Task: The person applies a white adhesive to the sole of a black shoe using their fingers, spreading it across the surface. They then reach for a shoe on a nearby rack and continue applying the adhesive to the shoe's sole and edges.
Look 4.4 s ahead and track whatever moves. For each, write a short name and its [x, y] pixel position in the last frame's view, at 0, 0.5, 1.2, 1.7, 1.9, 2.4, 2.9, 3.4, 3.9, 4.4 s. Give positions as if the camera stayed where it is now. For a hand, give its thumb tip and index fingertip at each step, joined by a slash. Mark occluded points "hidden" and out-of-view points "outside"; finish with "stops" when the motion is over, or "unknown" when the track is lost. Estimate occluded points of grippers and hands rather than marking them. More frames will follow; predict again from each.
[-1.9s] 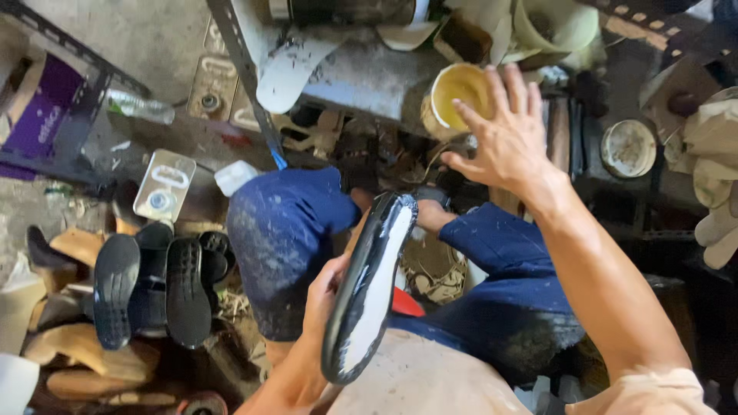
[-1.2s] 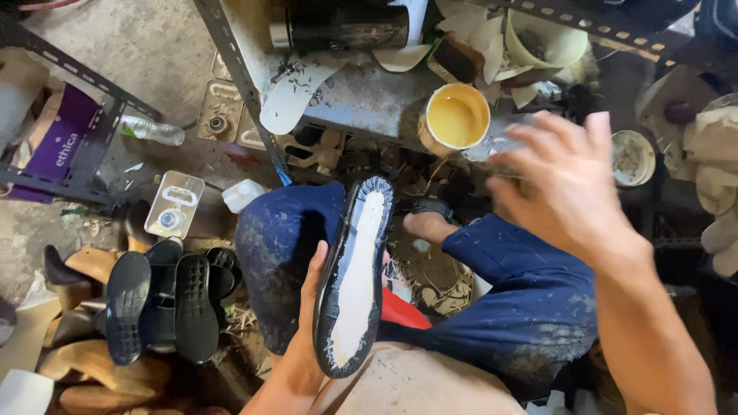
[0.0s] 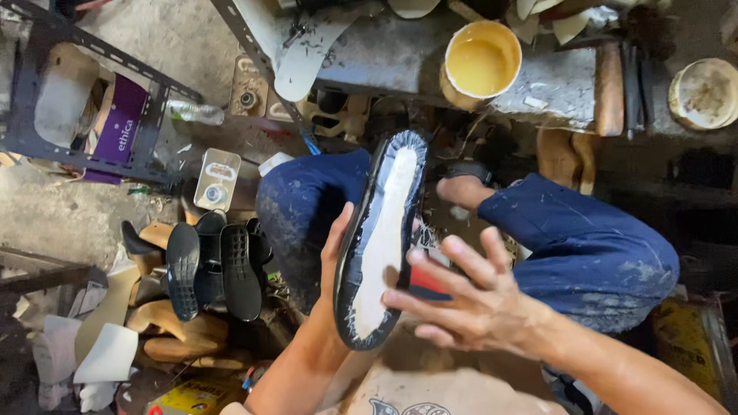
black shoe with white insole on a wooden last: [379, 242] [372, 225] [367, 225] [387, 231] [397, 232] [389, 227] [370, 237] [373, 238] [405, 262] [400, 270]
left hand: [352, 211]/[415, 229] [345, 197]/[393, 188] [343, 197]/[393, 197] [356, 205]/[412, 215] [366, 205]/[420, 211] [360, 200]/[409, 206] [344, 208]/[394, 206] [344, 210]/[401, 211] [376, 237]/[426, 230] [371, 241]/[426, 245]
right hand: [421, 338]/[389, 303] [455, 223]/[423, 190] [480, 134]/[507, 94] [421, 335]/[391, 291] [430, 321]/[410, 269] [428, 360]/[384, 322] [465, 131]/[469, 60] [504, 143]/[508, 126] [449, 261]/[425, 224] [487, 253]/[464, 204]

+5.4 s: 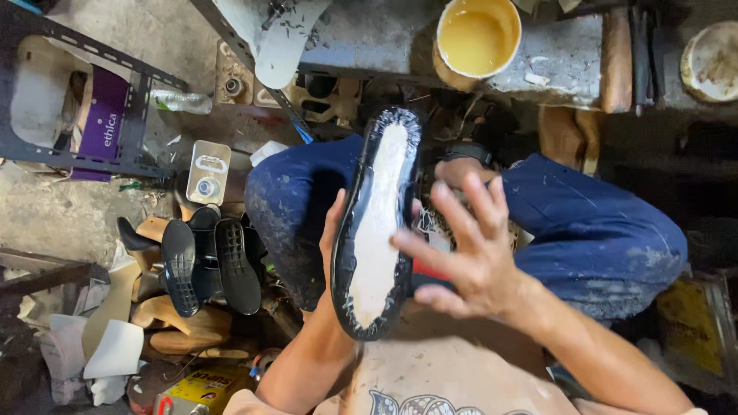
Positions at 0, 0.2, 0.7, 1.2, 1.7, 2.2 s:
black shoe with white insole on a wooden last: [376, 225] [361, 203] [363, 206] [374, 217] [411, 240] [421, 243]
left hand: [344, 199]/[403, 198] [324, 182]/[380, 180] [334, 181]/[383, 176] [340, 190]/[396, 190] [380, 210]/[456, 204] [398, 208]/[450, 216]
right hand: [424, 302]/[395, 243] [403, 329]/[388, 280] [466, 117]/[478, 45] [504, 119]/[515, 108] [410, 357]/[381, 298] [422, 370]/[379, 327]

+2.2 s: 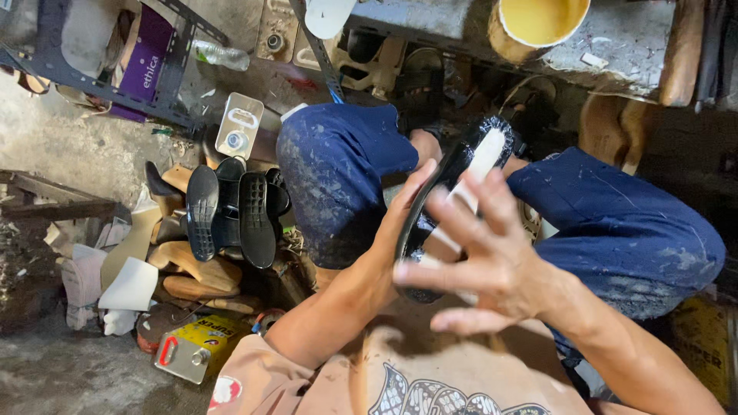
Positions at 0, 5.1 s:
right hand: [439, 328]/[402, 280] [499, 173]/[522, 166]

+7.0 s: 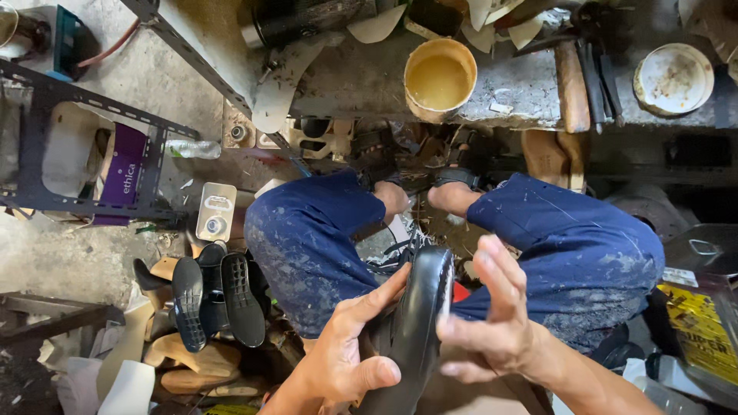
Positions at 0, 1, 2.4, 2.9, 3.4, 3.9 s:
black shoe with white insole on a wooden last: [412, 334] [422, 338] [417, 325] [410, 322] [397, 328] [389, 336]
left hand: [393, 377]/[411, 272] [403, 378]/[419, 275] [407, 334]/[421, 255] [398, 314]/[411, 251] [386, 307]/[399, 252] [375, 302]/[388, 254]
right hand: [454, 374]/[442, 323] [485, 356]/[457, 303] [476, 342]/[457, 294] [463, 372]/[437, 333] [454, 385]/[431, 354] [435, 403]/[415, 364]

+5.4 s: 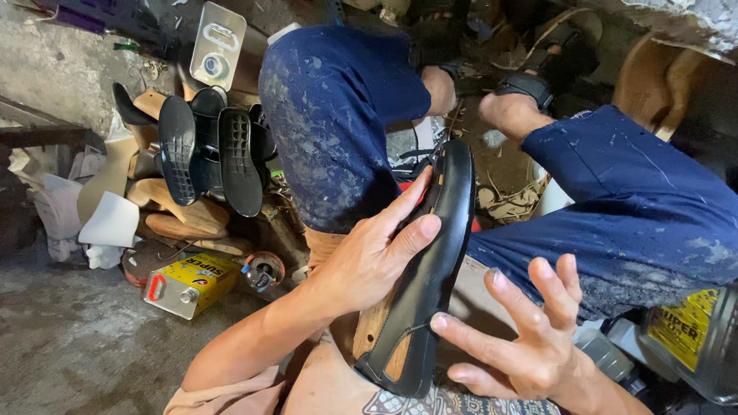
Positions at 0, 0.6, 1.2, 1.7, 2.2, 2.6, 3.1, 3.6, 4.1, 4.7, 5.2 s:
black shoe with white insole on a wooden last: [423, 271] [427, 272] [433, 275] [451, 273] [469, 263] [425, 225] [414, 198] [442, 204] [473, 232] [480, 243] [470, 251]
left hand: [433, 223]/[429, 172] [436, 227]/[438, 171] [444, 235]/[446, 172] [461, 251]/[461, 167] [468, 266]/[474, 172] [396, 185]/[430, 163] [399, 176]/[409, 120] [440, 180]/[441, 113] [476, 221]/[474, 141] [483, 241]/[484, 157] [474, 240]/[480, 167]
right hand: [457, 383]/[437, 330] [482, 337]/[464, 286] [499, 320]/[480, 265] [543, 294]/[508, 231] [577, 272]/[537, 203] [626, 28]/outside outside [516, 353]/[512, 275] [535, 372]/[505, 321] [531, 319]/[513, 258] [563, 273]/[552, 220]

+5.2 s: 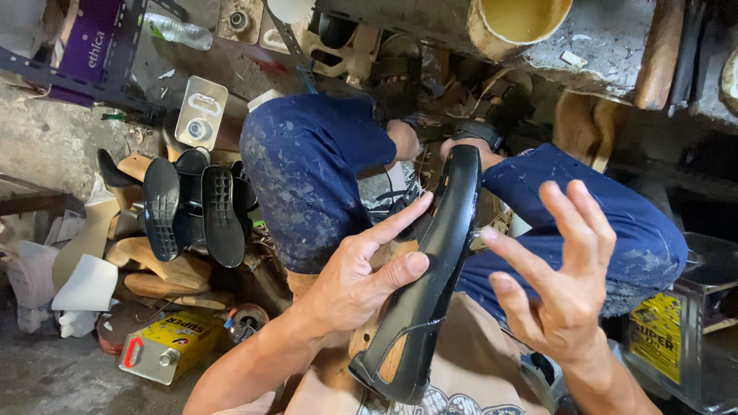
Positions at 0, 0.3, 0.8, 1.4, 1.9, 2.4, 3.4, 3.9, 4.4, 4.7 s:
black shoe with white insole on a wooden last: [426, 274] [422, 263] [417, 256] [414, 256] [417, 254] [416, 253] [411, 255] [410, 267] [408, 278] [408, 277]
left hand: [425, 264]/[428, 203] [420, 247]/[421, 194] [417, 241]/[415, 190] [412, 242]/[412, 191] [416, 243]/[414, 191] [416, 238]/[415, 190] [414, 221]/[416, 191] [410, 225]/[413, 208] [409, 234]/[422, 241] [407, 234]/[421, 235]
right hand: [502, 285]/[489, 242] [469, 347]/[452, 302] [452, 345]/[447, 306] [471, 339]/[456, 296] [459, 351]/[441, 306] [454, 360]/[433, 313] [449, 368]/[438, 334] [439, 358]/[435, 340] [437, 361]/[427, 316] [447, 370]/[430, 324]

